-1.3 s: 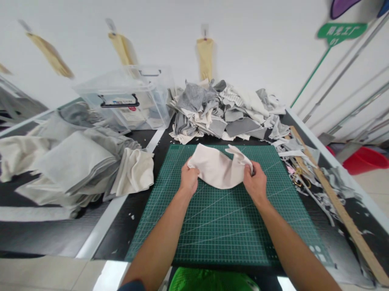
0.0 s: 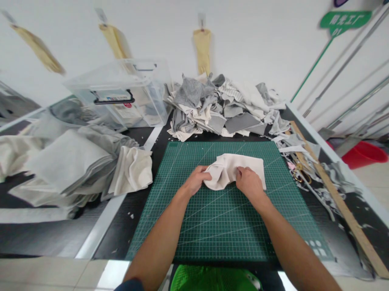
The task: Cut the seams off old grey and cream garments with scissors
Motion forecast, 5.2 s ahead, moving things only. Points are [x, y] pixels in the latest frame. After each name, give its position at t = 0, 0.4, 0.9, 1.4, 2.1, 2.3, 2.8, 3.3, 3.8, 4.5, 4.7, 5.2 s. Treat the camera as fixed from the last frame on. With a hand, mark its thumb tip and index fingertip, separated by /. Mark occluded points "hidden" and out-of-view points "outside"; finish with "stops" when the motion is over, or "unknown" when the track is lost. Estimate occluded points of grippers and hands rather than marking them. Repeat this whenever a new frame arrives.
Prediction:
cream fabric piece: [233, 171] [239, 183] [232, 185] [225, 175] [228, 185] [229, 187] [227, 195] [226, 195] [225, 199] [226, 206] [225, 208] [223, 210]
small black thread scissors: [245, 169] [238, 171] [237, 175] [240, 174] [245, 172] [246, 172] [253, 168] [253, 166] [245, 172] [248, 169] [234, 168] [227, 169]
left hand: [213, 178]/[213, 176] [216, 165]/[215, 171] [216, 170]/[216, 171] [203, 169]/[203, 165] [217, 178]/[220, 169] [213, 178]/[209, 168] [214, 180]/[217, 173] [198, 168]/[198, 169] [211, 162]/[206, 157] [215, 165]/[217, 164] [217, 166]/[218, 165] [219, 168]/[221, 168]
right hand: [239, 174]/[237, 173] [233, 170]/[233, 166] [227, 174]/[226, 175] [245, 168]/[243, 166] [234, 171]/[234, 172] [242, 168]/[249, 174] [249, 168]/[250, 169] [248, 165]/[249, 164] [234, 171]/[238, 158] [241, 168]/[239, 159] [229, 170]/[224, 162] [228, 176]/[226, 162]

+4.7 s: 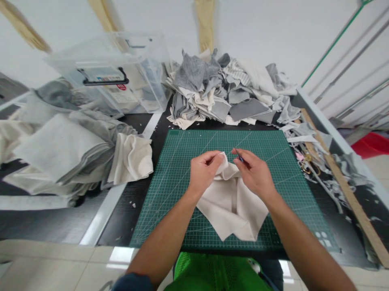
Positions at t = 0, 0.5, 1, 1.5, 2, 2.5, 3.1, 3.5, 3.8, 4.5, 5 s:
small black thread scissors: [241, 158] [234, 160] [233, 160] [233, 160] [245, 165] [231, 165] [235, 167] [245, 164] [234, 170] [246, 166] [243, 164]
left hand: [223, 156]/[224, 155] [225, 158]/[226, 158] [227, 160]/[229, 158] [227, 160]/[229, 159] [228, 160]/[228, 159] [226, 159]/[227, 159] [225, 160]/[228, 158] [215, 156]/[215, 156] [209, 160]/[210, 156] [232, 167]/[230, 155] [227, 161]/[227, 158]
right hand: [237, 160]/[231, 152] [234, 167]/[233, 152] [234, 166]/[231, 154] [234, 166]/[230, 156] [241, 163]/[236, 157] [234, 172]/[229, 160] [234, 171]/[228, 161] [237, 165]/[239, 159] [221, 181]/[225, 167] [235, 166]/[237, 165] [237, 167]/[237, 152]

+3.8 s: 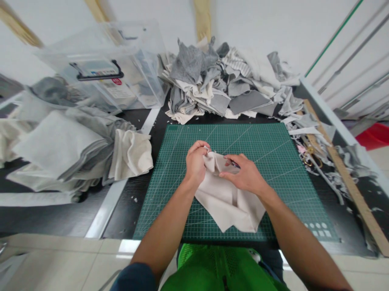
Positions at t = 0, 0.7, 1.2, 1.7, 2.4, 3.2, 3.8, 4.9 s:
small black thread scissors: [233, 163] [245, 159] [242, 157] [237, 158] [237, 158] [238, 160] stops
left hand: [208, 153]/[208, 150] [231, 160]/[229, 148] [226, 154]/[226, 152] [229, 157]/[229, 154] [230, 158]/[230, 155] [229, 156]/[229, 153] stops
right hand: [220, 174]/[224, 160] [234, 159]/[236, 159] [236, 160]/[236, 145] [234, 160]/[230, 151] stops

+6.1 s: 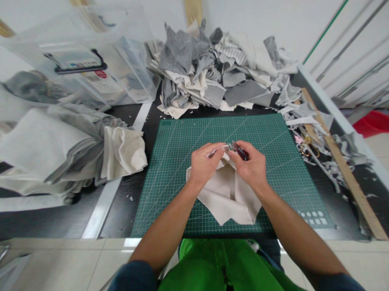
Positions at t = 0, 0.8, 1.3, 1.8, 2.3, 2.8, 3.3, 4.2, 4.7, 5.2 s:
cream fabric piece: [227, 192] [226, 192] [227, 191] [227, 190] [227, 182] [217, 176] [213, 174] [211, 178] stops
small black thread scissors: [238, 150] [235, 154] [245, 154] [249, 156] [252, 150] [238, 159] [243, 153] [234, 152] stops
left hand: [224, 149]/[227, 146] [223, 150]/[227, 147] [221, 151]/[223, 150] [221, 152]/[223, 156] [201, 139]/[199, 138] [204, 151]/[210, 144] [219, 161]/[218, 161] [222, 148]/[223, 148] [225, 151]/[225, 147] [225, 151]/[226, 148]
right hand: [231, 152]/[232, 146] [229, 155]/[227, 150] [231, 153]/[232, 149] [234, 151]/[232, 151] [239, 144]/[240, 139] [233, 161]/[239, 164] [233, 155]/[235, 155] [229, 154]/[227, 143] stops

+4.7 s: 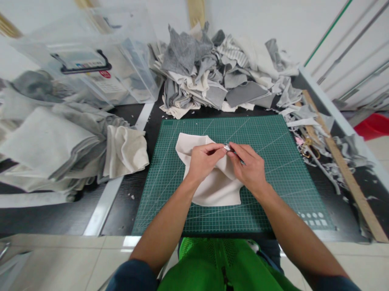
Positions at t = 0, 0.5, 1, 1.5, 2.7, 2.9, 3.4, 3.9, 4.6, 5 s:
cream fabric piece: [212, 178] [213, 178] [213, 179] [213, 179] [213, 179] [214, 179] [213, 179] [213, 180] [214, 173] [210, 169]
small black thread scissors: [235, 153] [235, 153] [237, 152] [236, 154] [237, 154] [237, 155] [237, 155] [236, 156] [250, 150] [240, 165]
left hand: [226, 151]/[227, 147] [226, 151]/[227, 148] [227, 150]/[227, 148] [224, 150]/[227, 149] [223, 150]/[227, 149] [223, 151]/[227, 150] [224, 150]/[226, 150] [224, 152]/[227, 150] [210, 140]/[210, 141] [191, 134]/[191, 136]
right hand: [232, 154]/[227, 144] [232, 153]/[226, 145] [235, 152]/[229, 145] [233, 155]/[227, 147] [233, 155]/[228, 148] [232, 155]/[228, 148] [233, 155]/[228, 150] [233, 156]/[228, 151] [237, 148]/[242, 145] [230, 178]/[237, 175]

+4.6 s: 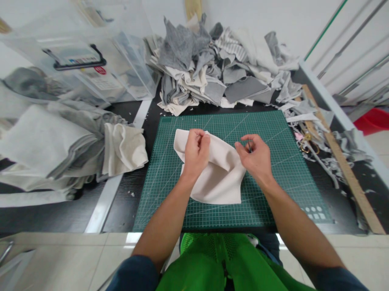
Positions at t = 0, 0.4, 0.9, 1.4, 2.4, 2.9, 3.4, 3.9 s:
cream fabric piece: [213, 169] [209, 166] [200, 154] [196, 151] [214, 150] [220, 164] [213, 147] [214, 148]
small black thread scissors: [249, 145] [239, 161] [248, 148] [252, 146] [274, 137] [256, 146] [242, 153] [230, 159]
left hand: [208, 137]/[208, 138] [189, 131]/[190, 132] [229, 161]/[232, 136] [225, 147]/[223, 142] [207, 154]/[211, 143] [208, 154]/[201, 153] [192, 122]/[192, 112] [211, 157]/[214, 152]
right hand: [236, 144]/[241, 142] [230, 175]/[236, 171] [234, 148]/[234, 152] [239, 144]/[234, 144] [265, 128]/[263, 135] [254, 143]/[259, 141] [257, 120]/[265, 114] [230, 166]/[226, 167]

